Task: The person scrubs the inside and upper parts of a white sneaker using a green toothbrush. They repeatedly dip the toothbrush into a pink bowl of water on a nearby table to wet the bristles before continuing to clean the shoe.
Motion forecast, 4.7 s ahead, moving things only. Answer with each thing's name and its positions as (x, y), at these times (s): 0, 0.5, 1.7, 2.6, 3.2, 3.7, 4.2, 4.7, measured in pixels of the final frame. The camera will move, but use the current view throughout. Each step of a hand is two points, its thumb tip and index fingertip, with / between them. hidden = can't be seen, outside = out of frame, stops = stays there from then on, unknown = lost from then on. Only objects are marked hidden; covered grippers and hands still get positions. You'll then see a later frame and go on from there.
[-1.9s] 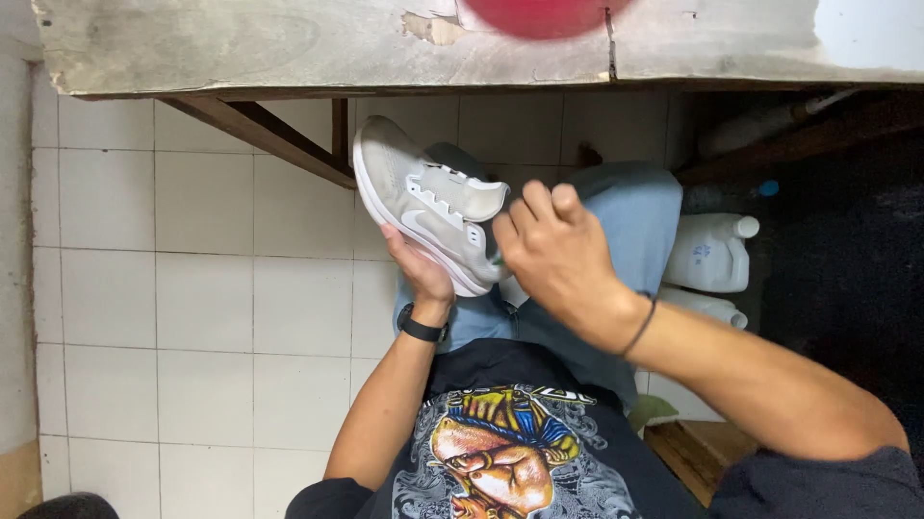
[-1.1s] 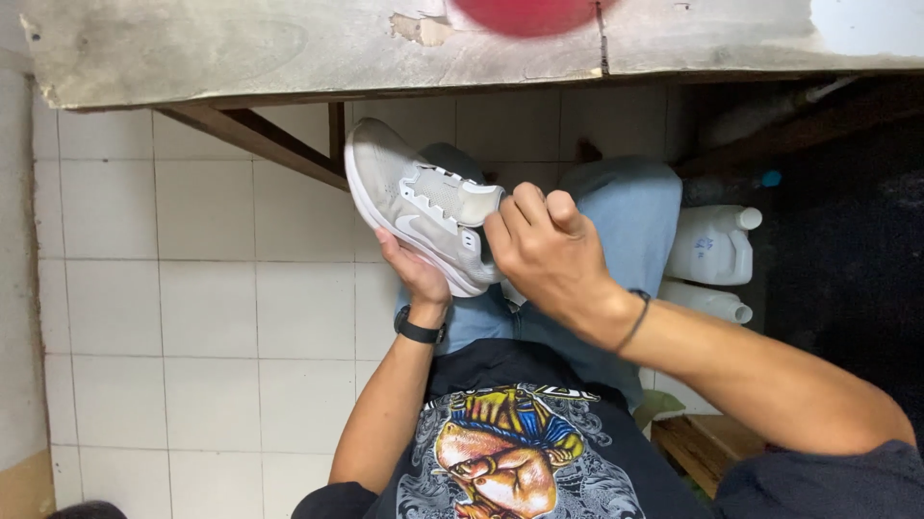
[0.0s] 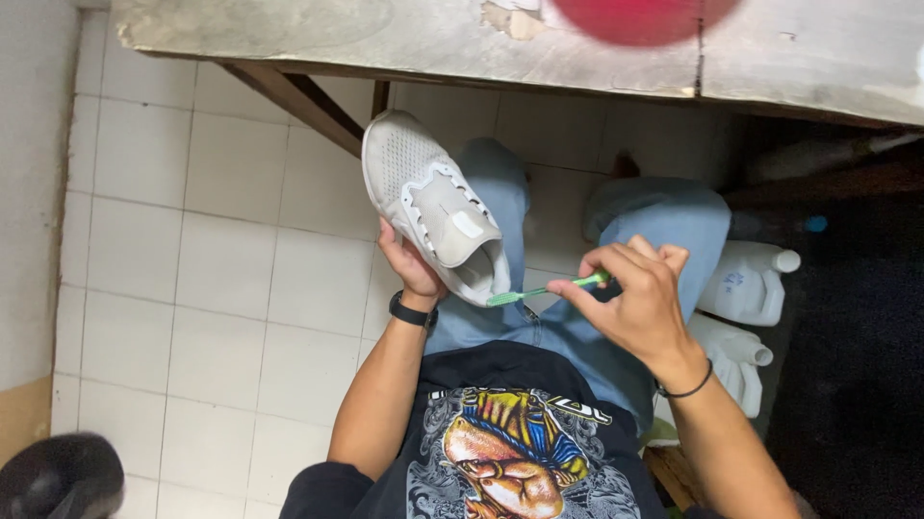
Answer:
white sneaker: (432, 209) (428, 204) (427, 196) (427, 199) (433, 197) (429, 209) (326, 174) (350, 188)
green toothbrush: (552, 288) (542, 270) (533, 268) (534, 254) (533, 279) (576, 250) outside outside
left hand: (375, 219)/(401, 179) (374, 208)/(409, 177) (368, 194)/(410, 171) (369, 191)/(413, 170) (369, 194)/(412, 165) (365, 233)/(394, 185) (277, 268)/(283, 169) (311, 275)/(310, 184)
right hand: (549, 288)/(587, 280) (545, 269)/(572, 268) (533, 264)/(561, 261) (535, 249)/(557, 251) (531, 275)/(558, 269) (578, 250)/(608, 252) outside outside

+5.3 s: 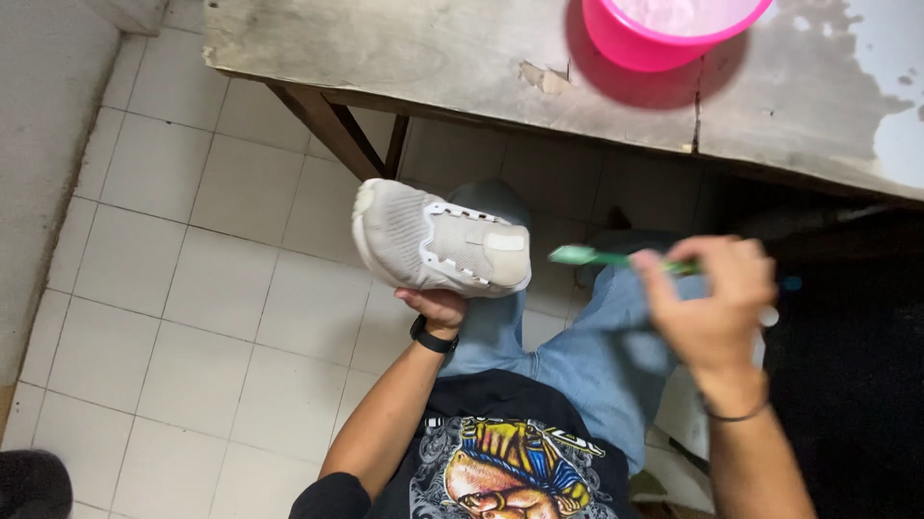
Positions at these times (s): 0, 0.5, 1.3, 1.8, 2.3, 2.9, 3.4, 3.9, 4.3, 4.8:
white sneaker: (437, 242) (477, 243) (462, 220) (466, 215) (465, 211) (461, 210) (464, 223) (455, 235) (453, 238) (428, 227)
green toothbrush: (624, 259) hidden hidden hidden hidden hidden hidden (553, 290) (580, 282) (591, 270)
left hand: (395, 296)/(397, 239) (430, 284)/(442, 251) (421, 259)/(428, 204) (423, 249)/(426, 199) (428, 246)/(438, 195) (426, 242)/(423, 193) (416, 263)/(421, 213) (415, 275)/(417, 221) (400, 270)/(406, 219) (387, 258)/(401, 215)
right hand: (639, 257)/(672, 265) (585, 258)/(604, 257) (572, 252)/(571, 268) (565, 255)/(574, 260) (567, 240)/(573, 252) (566, 246)/(571, 262) (562, 238)/(579, 242) (557, 281)/(584, 271) (598, 278)/(623, 262) (597, 268)/(621, 274)

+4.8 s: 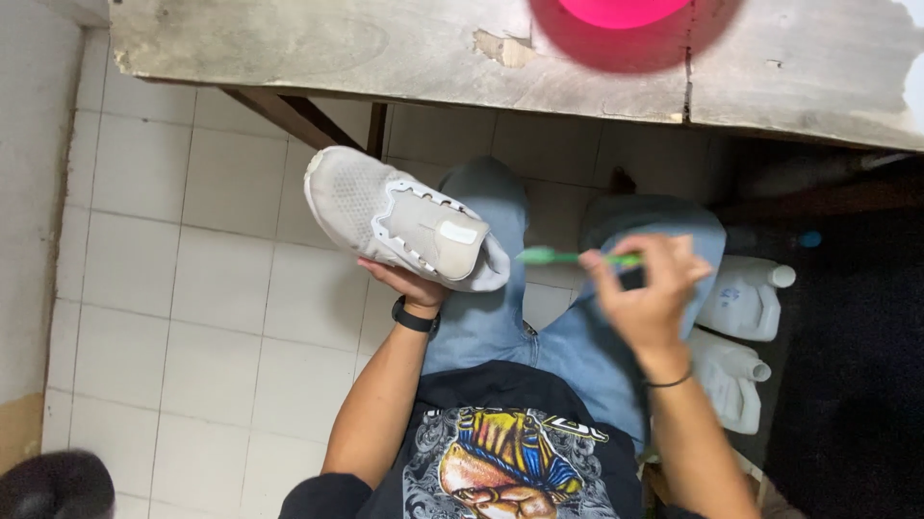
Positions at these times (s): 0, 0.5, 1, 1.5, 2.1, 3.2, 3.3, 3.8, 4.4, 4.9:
green toothbrush: (579, 258) (550, 257) (527, 278) (556, 261) (543, 283) (544, 254) (529, 272) (546, 269) (542, 280) (553, 263)
left hand: (362, 259)/(376, 209) (347, 249)/(368, 207) (347, 250)/(362, 211) (366, 263)/(376, 217) (364, 263)/(368, 218) (350, 223)/(385, 184) (350, 227)/(387, 186) (346, 256)/(366, 215) (362, 284)/(358, 238) (356, 278)/(354, 239)
right hand: (585, 256)/(612, 260) (550, 254)/(577, 257) (526, 280)/(554, 275) (557, 259)/(584, 261) (543, 282)/(570, 282) (543, 249)/(568, 256) (529, 269)/(557, 269) (547, 263)/(572, 270) (541, 274)/(569, 282) (555, 256)/(574, 269)

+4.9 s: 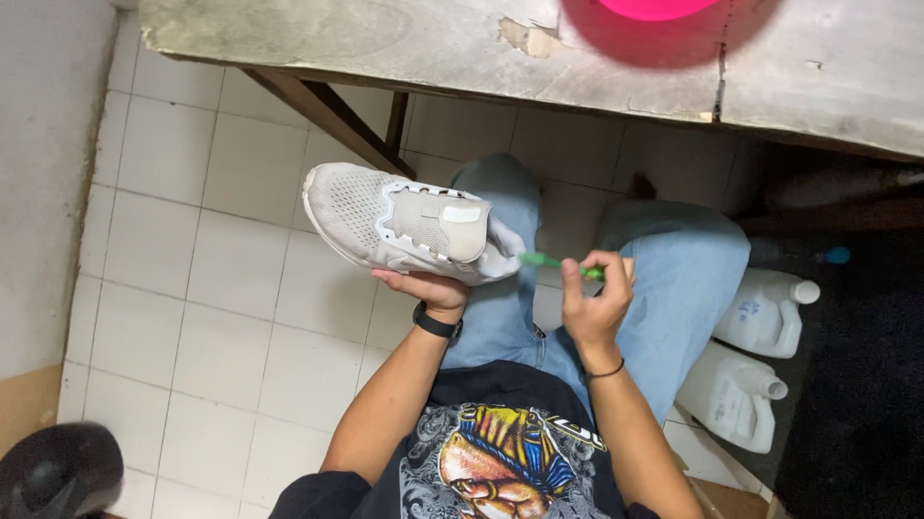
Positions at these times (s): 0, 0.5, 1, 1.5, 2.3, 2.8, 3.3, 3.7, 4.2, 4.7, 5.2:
white sneaker: (409, 225) (405, 218) (406, 216) (432, 221) (455, 201) (444, 204) (443, 201) (445, 202) (436, 199) (438, 200) (445, 200)
green toothbrush: (563, 265) (553, 258) (543, 272) (578, 260) hidden hidden hidden hidden hidden hidden (531, 260)
left hand: (364, 267)/(364, 229) (349, 255)/(364, 209) (348, 247)/(366, 209) (377, 268)/(385, 218) (412, 238)/(424, 179) (409, 238)/(418, 178) (412, 236)/(409, 177) (417, 236)/(422, 175) (411, 230)/(427, 168) (399, 228)/(411, 173) (389, 224)/(410, 172)
right hand: (566, 258)/(584, 273) (557, 253)/(574, 264) (542, 266)/(569, 274) (582, 262)/(617, 266) (576, 245)/(586, 249) (562, 231)/(577, 243) (561, 230)/(575, 240) (547, 220)/(563, 227) (537, 215)/(548, 234) (546, 219)/(548, 244) (542, 250)/(569, 233)

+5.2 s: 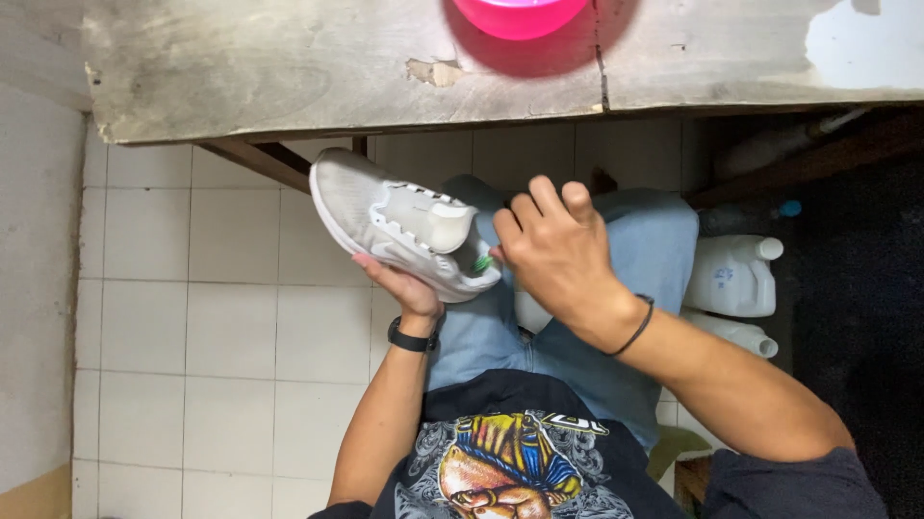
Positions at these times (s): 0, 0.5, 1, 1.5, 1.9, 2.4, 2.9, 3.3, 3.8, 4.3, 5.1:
white sneaker: (401, 225) (386, 233) (386, 235) (390, 236) (387, 236) (381, 237) (377, 234) (393, 289) (454, 347) (446, 365) (457, 313)
green toothbrush: (488, 261) (490, 245) (477, 221) (481, 225) (487, 240) (488, 280) (498, 274) (561, 261) (571, 279) (568, 256) outside
left hand: (352, 257)/(366, 207) (334, 254)/(375, 208) (329, 245)/(365, 203) (333, 249)/(377, 203) (328, 247)/(365, 204) (322, 255)/(363, 210) (318, 258)/(356, 210) (409, 296)/(378, 292) (398, 327)/(407, 322) (387, 310)/(420, 263) (375, 235)/(410, 221)
right hand: (498, 250)/(515, 229) (486, 240)/(523, 220) (466, 220)/(506, 207) (471, 226)/(507, 212) (487, 236)/(513, 224) (483, 281)/(514, 266) (493, 273)/(523, 263) (563, 255)/(582, 261) (574, 272)/(591, 279) (582, 250)/(605, 253) outside

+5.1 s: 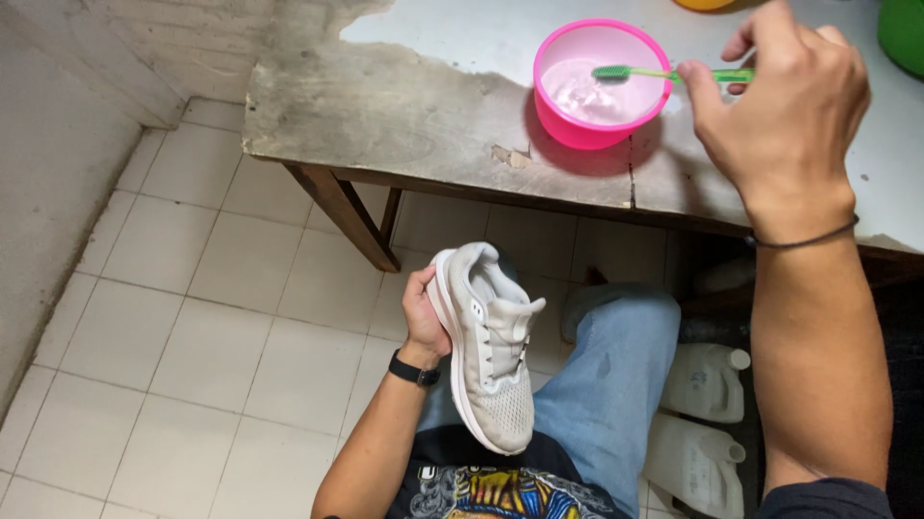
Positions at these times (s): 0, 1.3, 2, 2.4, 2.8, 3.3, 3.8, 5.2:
white sneaker: (485, 346) (506, 367) (490, 353) (490, 355) (500, 366) (484, 354) (500, 372) (486, 356)
green toothbrush: (676, 75) (570, 296) (548, 309) (543, 323) (537, 307) (540, 325) (535, 308) (541, 305)
left hand: (431, 266)/(463, 261) (457, 282)/(490, 264) (415, 303)/(441, 265) (405, 304)/(435, 266) (415, 319)/(445, 277) (399, 313)/(424, 270) (424, 314)/(456, 277) (415, 307)/(441, 263)
right hand: (686, 68)/(738, 62) (563, 286)/(579, 299) (542, 315)/(572, 322) (547, 327)/(571, 334) (531, 316)/(564, 322) (538, 332)/(575, 343) (524, 309)/(558, 326) (532, 310)/(570, 314)

